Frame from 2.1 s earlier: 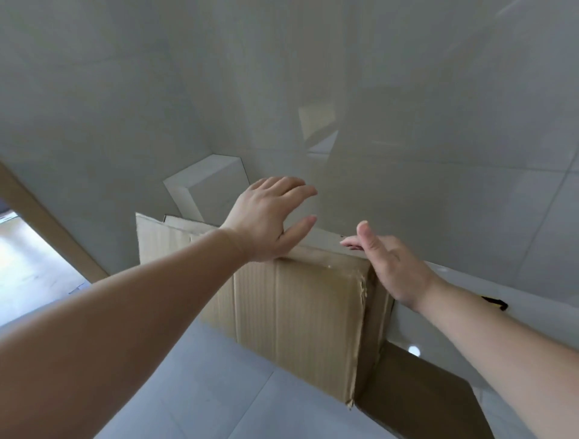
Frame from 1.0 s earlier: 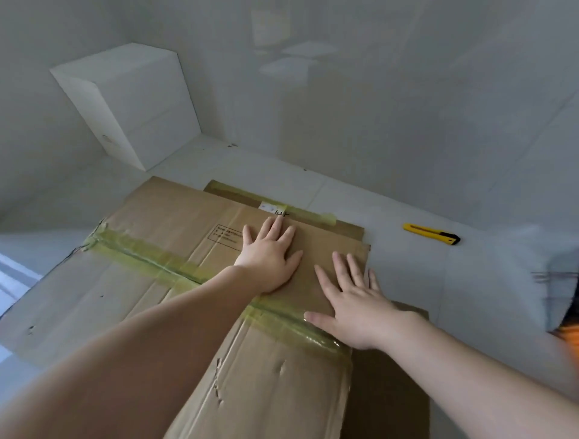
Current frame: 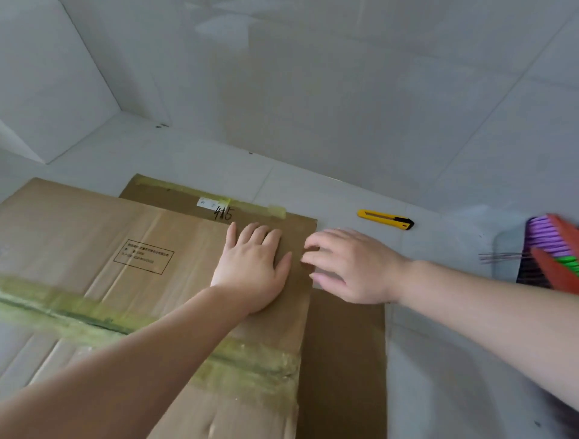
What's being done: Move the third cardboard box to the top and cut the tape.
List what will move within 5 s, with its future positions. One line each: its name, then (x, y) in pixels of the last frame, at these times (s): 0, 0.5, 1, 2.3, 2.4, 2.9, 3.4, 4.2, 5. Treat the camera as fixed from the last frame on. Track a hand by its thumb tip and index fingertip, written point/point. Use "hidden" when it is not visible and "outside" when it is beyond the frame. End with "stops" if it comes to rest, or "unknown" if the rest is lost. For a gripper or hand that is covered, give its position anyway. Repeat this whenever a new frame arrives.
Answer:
brown cardboard box with yellow tape: (136, 321) (214, 314) (217, 314) (143, 378) (136, 390) (137, 354) (131, 306) (141, 291) (139, 289)
yellow utility knife: (385, 219) (385, 218) (365, 233) (355, 236) (366, 241) (359, 296) (356, 289) (315, 236) (323, 265)
left hand: (290, 250)/(279, 236) (317, 237)/(301, 251) (316, 235)/(302, 246) (323, 254)/(330, 265) (326, 324)/(293, 342) (295, 344)/(288, 369) (293, 342)/(280, 360) (263, 329)/(246, 310) (254, 325)/(237, 292)
right hand: (312, 274)/(310, 263) (404, 228)/(394, 209) (366, 248)/(366, 242) (361, 256)/(356, 272) (367, 258)/(361, 268) (364, 313)/(360, 316) (354, 286)/(348, 295) (315, 225)/(307, 230) (318, 254)/(313, 263)

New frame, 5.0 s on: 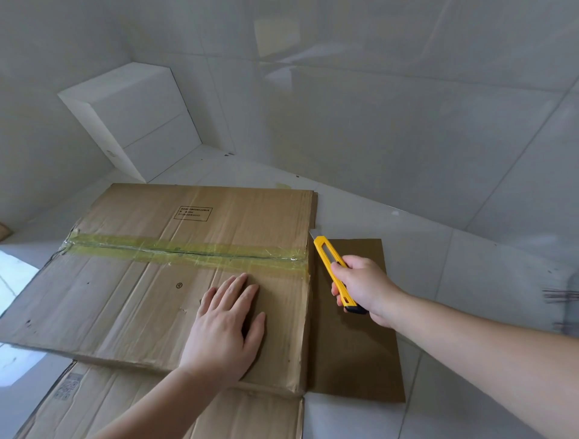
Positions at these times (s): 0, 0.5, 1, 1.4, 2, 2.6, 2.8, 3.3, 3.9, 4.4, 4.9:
brown cardboard box with yellow tape: (181, 267) (180, 269) (178, 273) (179, 273) (179, 274) (181, 272) (182, 272) (189, 273) (196, 274) (195, 276) (203, 275)
yellow utility knife: (337, 272) (337, 290) (342, 291) (342, 294) (343, 305) (343, 305) (346, 328) (371, 297) (344, 300) (337, 258) (367, 268)
left hand: (263, 311)/(257, 285) (262, 312)/(256, 284) (262, 312)/(256, 284) (262, 312)/(256, 284) (263, 312)/(257, 284) (262, 310)/(256, 282) (263, 309)/(257, 282) (308, 316)/(292, 330) (289, 328)/(273, 348) (293, 335)/(279, 355) (313, 271)/(299, 285)
right hand: (331, 260)/(327, 269) (329, 280)/(328, 293) (335, 282)/(330, 255) (334, 286)/(329, 258) (336, 298)/(333, 268) (337, 297)/(332, 268) (337, 320)/(331, 288) (369, 302)/(352, 273) (348, 308)/(332, 281) (336, 259)/(337, 241) (351, 275)/(379, 286)

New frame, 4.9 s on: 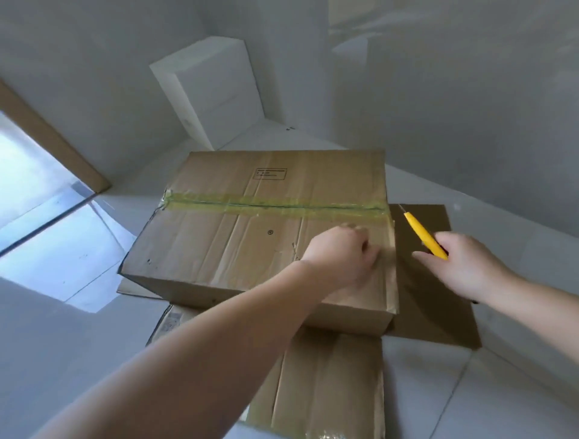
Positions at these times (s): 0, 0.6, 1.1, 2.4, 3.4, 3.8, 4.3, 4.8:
brown cardboard box with yellow tape: (271, 231) (267, 232) (252, 231) (253, 224) (258, 220) stops
yellow utility knife: (432, 244) (358, 244) (345, 266) (265, 270) (381, 218) (392, 286) (374, 293) (362, 304)
left hand: (375, 240)/(359, 252) (169, 245)/(144, 247) (163, 240)/(136, 239) (150, 216)/(128, 216) (231, 270)/(194, 263) (266, 306)/(242, 298) (262, 296)/(243, 297) (263, 295)/(246, 300)
right hand: (413, 250)/(444, 263) (358, 247)/(369, 255) (327, 310)/(358, 279) (249, 271)/(253, 275) (375, 221)/(372, 223) (387, 271)/(381, 272) (374, 271)/(363, 274) (360, 279)/(349, 280)

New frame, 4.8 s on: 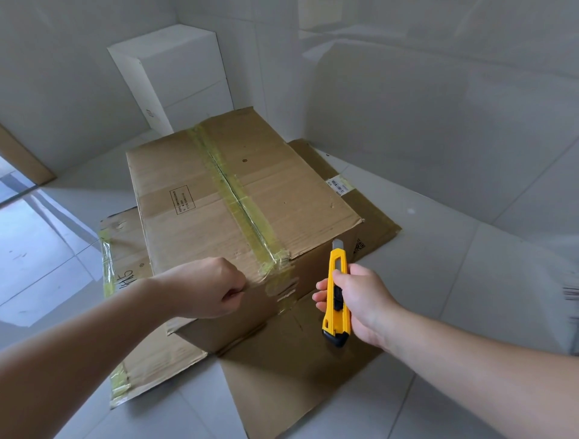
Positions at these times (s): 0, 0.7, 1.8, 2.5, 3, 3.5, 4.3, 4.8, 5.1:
yellow utility knife: (337, 294) (304, 318) (302, 329) (320, 362) (298, 306) (291, 300) (330, 266) (321, 278) (316, 278)
left hand: (238, 289)/(221, 294) (245, 288)/(229, 294) (247, 288)/(229, 295) (247, 281)/(224, 288) (239, 296)/(221, 297) (230, 300)/(213, 299) (247, 291)/(227, 298) (258, 284)/(248, 287) (262, 278)/(246, 284)
right hand: (335, 270)/(324, 272) (300, 289)/(289, 296) (295, 297)/(285, 303) (305, 330)/(295, 332) (307, 320)/(295, 290) (299, 316)/(288, 286) (332, 269)/(313, 246) (325, 287)/(317, 262) (321, 285)/(312, 263)

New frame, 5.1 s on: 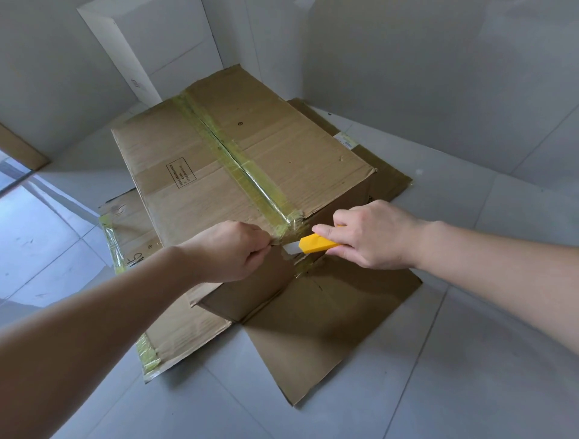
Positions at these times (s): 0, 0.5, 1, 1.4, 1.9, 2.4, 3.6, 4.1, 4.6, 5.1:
brown cardboard box with yellow tape: (240, 183) (239, 182) (239, 184) (242, 183) (240, 182) (241, 183) (247, 184) (263, 221) (273, 214) (276, 210)
yellow utility knife: (324, 242) (327, 233) (363, 193) (320, 193) (344, 233) (322, 215) (354, 199) (323, 183) (303, 180) (301, 183)
left hand: (267, 245)/(250, 252) (268, 245)/(250, 254) (279, 244)/(260, 246) (286, 237)/(275, 241) (281, 232)/(263, 240) (283, 227)/(265, 236) (300, 229)/(281, 241) (240, 196)/(233, 207) (193, 164)/(182, 159) (185, 147)/(159, 137)
right hand: (329, 248)/(319, 227) (330, 242)/(320, 218) (356, 197)/(356, 184) (291, 211)/(321, 201) (336, 237)/(335, 215) (316, 220)/(318, 199) (354, 211)/(356, 200) (325, 190)/(337, 197) (300, 186)/(305, 189) (295, 193)/(300, 190)

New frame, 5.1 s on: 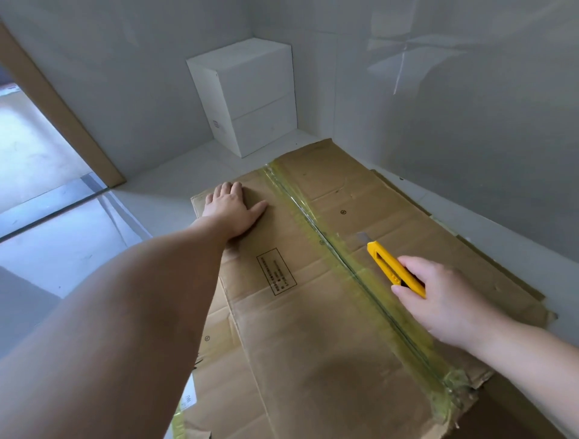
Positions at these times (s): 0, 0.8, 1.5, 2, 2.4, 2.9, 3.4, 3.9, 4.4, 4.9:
brown cardboard box with yellow tape: (344, 281) (364, 341) (346, 334) (337, 330) (333, 329) (339, 333) stops
yellow utility knife: (400, 272) (445, 352) (305, 240) (276, 239) (271, 236) (282, 246) (292, 252) (285, 239) (285, 246) (293, 255)
left hand: (264, 199)/(239, 184) (248, 251)/(215, 248) (240, 225)/(239, 234) (244, 227)/(247, 234) (244, 228)/(246, 236) (243, 228)/(245, 237) (243, 226)/(246, 236) (238, 222)/(243, 229) (239, 221)/(243, 230) (242, 225)/(246, 231)
right hand: (392, 282)/(395, 279) (440, 367)/(436, 366) (309, 249)/(322, 256) (292, 245)/(294, 250) (277, 241)/(283, 246) (296, 253)/(299, 257) (307, 259)/(308, 264) (291, 244)/(299, 250) (304, 254)/(305, 258) (311, 263)/(313, 267)

